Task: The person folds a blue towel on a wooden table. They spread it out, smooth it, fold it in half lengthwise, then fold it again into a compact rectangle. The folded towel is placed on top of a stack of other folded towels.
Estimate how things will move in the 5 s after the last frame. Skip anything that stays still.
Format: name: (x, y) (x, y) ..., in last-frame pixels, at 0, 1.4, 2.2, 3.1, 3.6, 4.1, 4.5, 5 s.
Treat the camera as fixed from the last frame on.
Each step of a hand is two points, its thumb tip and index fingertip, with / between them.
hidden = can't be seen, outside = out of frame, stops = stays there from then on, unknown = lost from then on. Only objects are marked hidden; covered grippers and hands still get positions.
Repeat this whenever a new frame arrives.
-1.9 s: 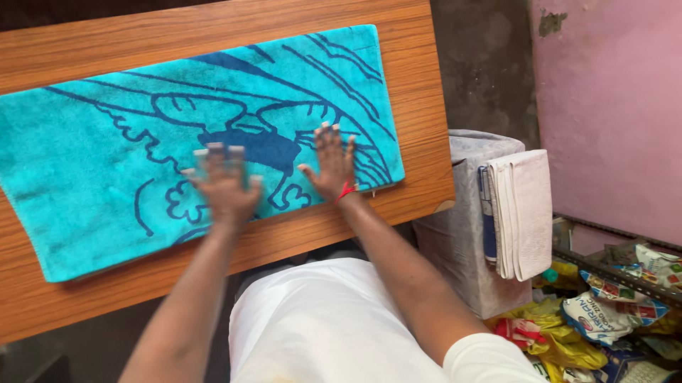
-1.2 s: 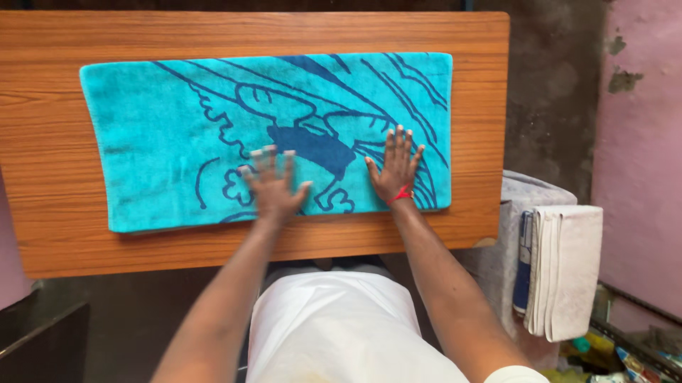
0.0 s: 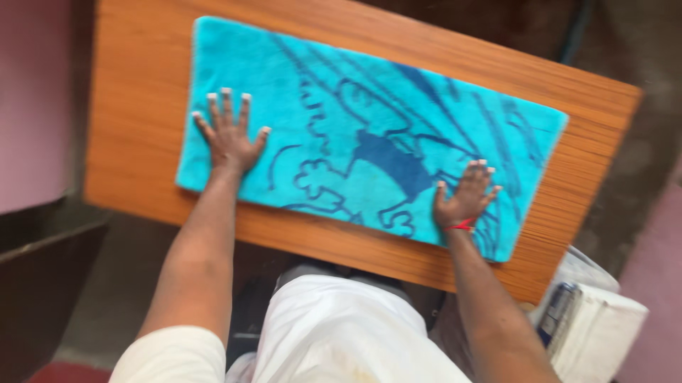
turquoise towel with dark blue cartoon print: (364, 138) (364, 138) (364, 138) (338, 162) (337, 166) (355, 166) (333, 152) (383, 161)
left hand: (269, 132)/(246, 97) (371, 120)/(369, 77) (227, 153)/(195, 152) (196, 177)/(197, 173) (220, 190)/(205, 174) (217, 60)/(238, 75) (194, 64)/(191, 68) (302, 18)/(298, 17)
right hand: (440, 183)/(474, 161) (388, 183)/(420, 158) (383, 182)/(415, 160) (359, 194)/(387, 173) (211, 195)/(218, 158) (243, 219)/(231, 183) (211, 218)/(210, 186) (333, 211)/(332, 218)

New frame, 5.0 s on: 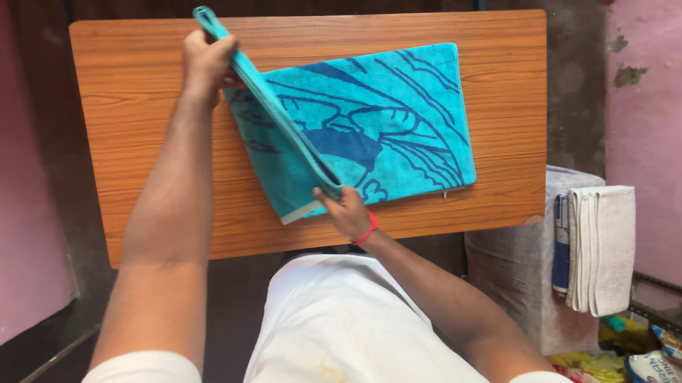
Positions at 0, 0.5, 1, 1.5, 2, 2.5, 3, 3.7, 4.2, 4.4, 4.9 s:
turquoise towel with dark blue cartoon print: (341, 133) (362, 123) (379, 111) (361, 106) (358, 118) (340, 114) (339, 121) (341, 124) (333, 122) stops
left hand: (232, 40)/(229, 41) (367, 16)/(356, 21) (435, 28)/(423, 34) (441, 53)/(435, 46) (306, 68)/(288, 57) (271, 149)/(253, 163) (268, 158)/(263, 169) (273, 174)/(261, 185) (333, 189)/(324, 160) (331, 177)/(321, 144) (335, 156)/(314, 124)
right hand: (314, 190)/(317, 198) (396, 175)/(389, 176) (436, 171)/(432, 173) (440, 167)/(428, 171) (416, 176)/(415, 184) (414, 87)/(417, 90) (388, 189)/(403, 173) (393, 186)/(401, 189) (366, 186)/(373, 162) (365, 181)/(380, 150) (346, 140)/(353, 106)

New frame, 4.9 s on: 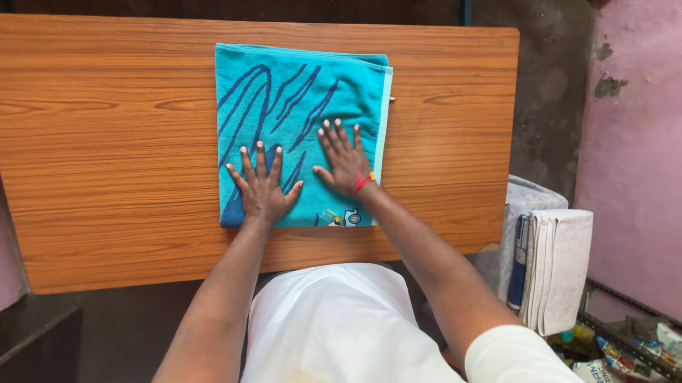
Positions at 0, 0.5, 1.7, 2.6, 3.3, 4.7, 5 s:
turquoise towel with dark blue cartoon print: (302, 136) (302, 136) (302, 136) (302, 136) (302, 136) (294, 186) (298, 185)
left hand: (303, 184)/(280, 149) (302, 183)/(282, 147) (288, 89)/(278, 54) (296, 202)/(282, 169) (257, 228)/(232, 202) (226, 276)/(222, 245) (220, 275)/(218, 257)
right hand: (316, 167)/(324, 130) (318, 124)/(331, 83) (314, 101)/(332, 66) (304, 189)/(322, 159) (332, 225)/(346, 198) (352, 273)/(360, 238) (376, 262)/(372, 241)

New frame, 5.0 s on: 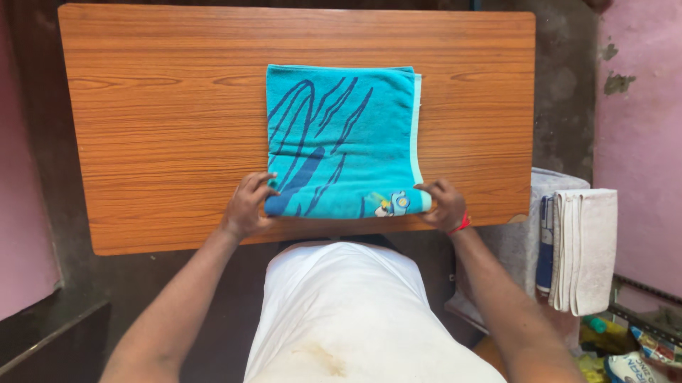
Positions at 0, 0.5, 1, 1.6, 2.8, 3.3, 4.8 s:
turquoise towel with dark blue cartoon print: (343, 143) (338, 131) (338, 130) (343, 135) (333, 111) (332, 101) (335, 88)
left hand: (276, 214)/(277, 195) (271, 187)/(276, 170) (262, 198)/(281, 167) (281, 192)/(296, 163) (271, 110)/(263, 131) (279, 87)/(254, 93) (328, 110)/(308, 79)
right hand: (417, 210)/(415, 187) (402, 180)/(393, 159) (399, 175)/(389, 161) (402, 171)/(395, 154) (400, 109)/(406, 120) (358, 104)/(371, 74) (353, 109)/(373, 76)

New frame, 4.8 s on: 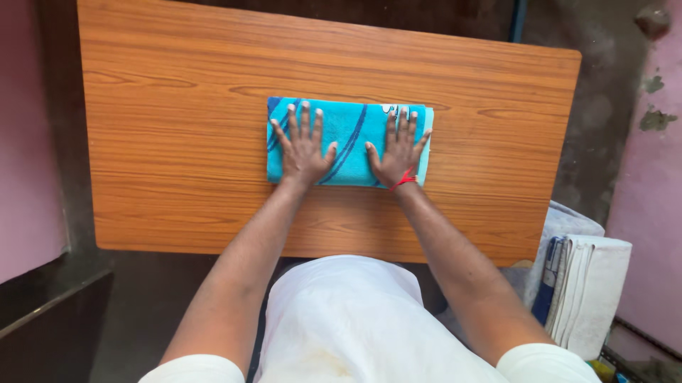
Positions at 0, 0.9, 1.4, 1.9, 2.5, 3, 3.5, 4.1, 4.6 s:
turquoise towel with dark blue cartoon print: (348, 143) (348, 143) (348, 143) (348, 143) (348, 143) (348, 143) (348, 143) (338, 156) (331, 188)
left hand: (338, 146)/(319, 111) (343, 153)/(339, 116) (344, 147)/(336, 108) (330, 130)/(329, 102) (312, 116)/(297, 92) (321, 149)/(299, 106) (317, 141)/(296, 101) (285, 133)/(275, 134) (269, 154)/(273, 146)
right hand: (364, 147)/(391, 114) (345, 148)/(349, 117) (346, 145)/(350, 114) (335, 148)/(350, 116) (322, 161)/(343, 127) (371, 142)/(401, 106) (373, 142)/(404, 105) (400, 144)/(408, 147) (403, 187)/(396, 179)

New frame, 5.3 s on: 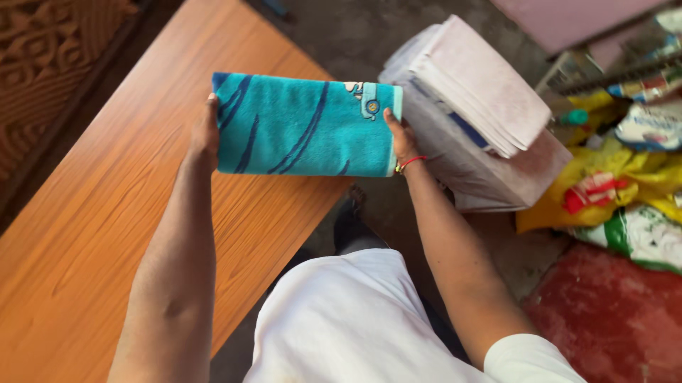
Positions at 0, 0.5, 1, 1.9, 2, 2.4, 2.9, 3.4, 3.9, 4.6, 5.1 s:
turquoise towel with dark blue cartoon print: (306, 126) (401, 76) (396, 107) stops
left hand: (211, 96)/(221, 108) (342, 15)/(340, 35) (358, 69)/(344, 75) (393, 113)/(395, 85) (392, 115)/(394, 87) (387, 115)/(392, 86) (368, 128)/(373, 100) (351, 148)/(343, 120) (358, 125)/(354, 93) (373, 85)/(383, 59) outside
right hand: (388, 111)/(380, 108) (465, 109)/(455, 107) (442, 138)/(443, 143) (395, 125)/(423, 109) (395, 126)/(423, 110) (397, 126)/(423, 111) (418, 123)/(443, 108) (393, 121)/(403, 100) (387, 119)/(401, 97) (416, 105)/(440, 92) (530, 71)/(551, 55)

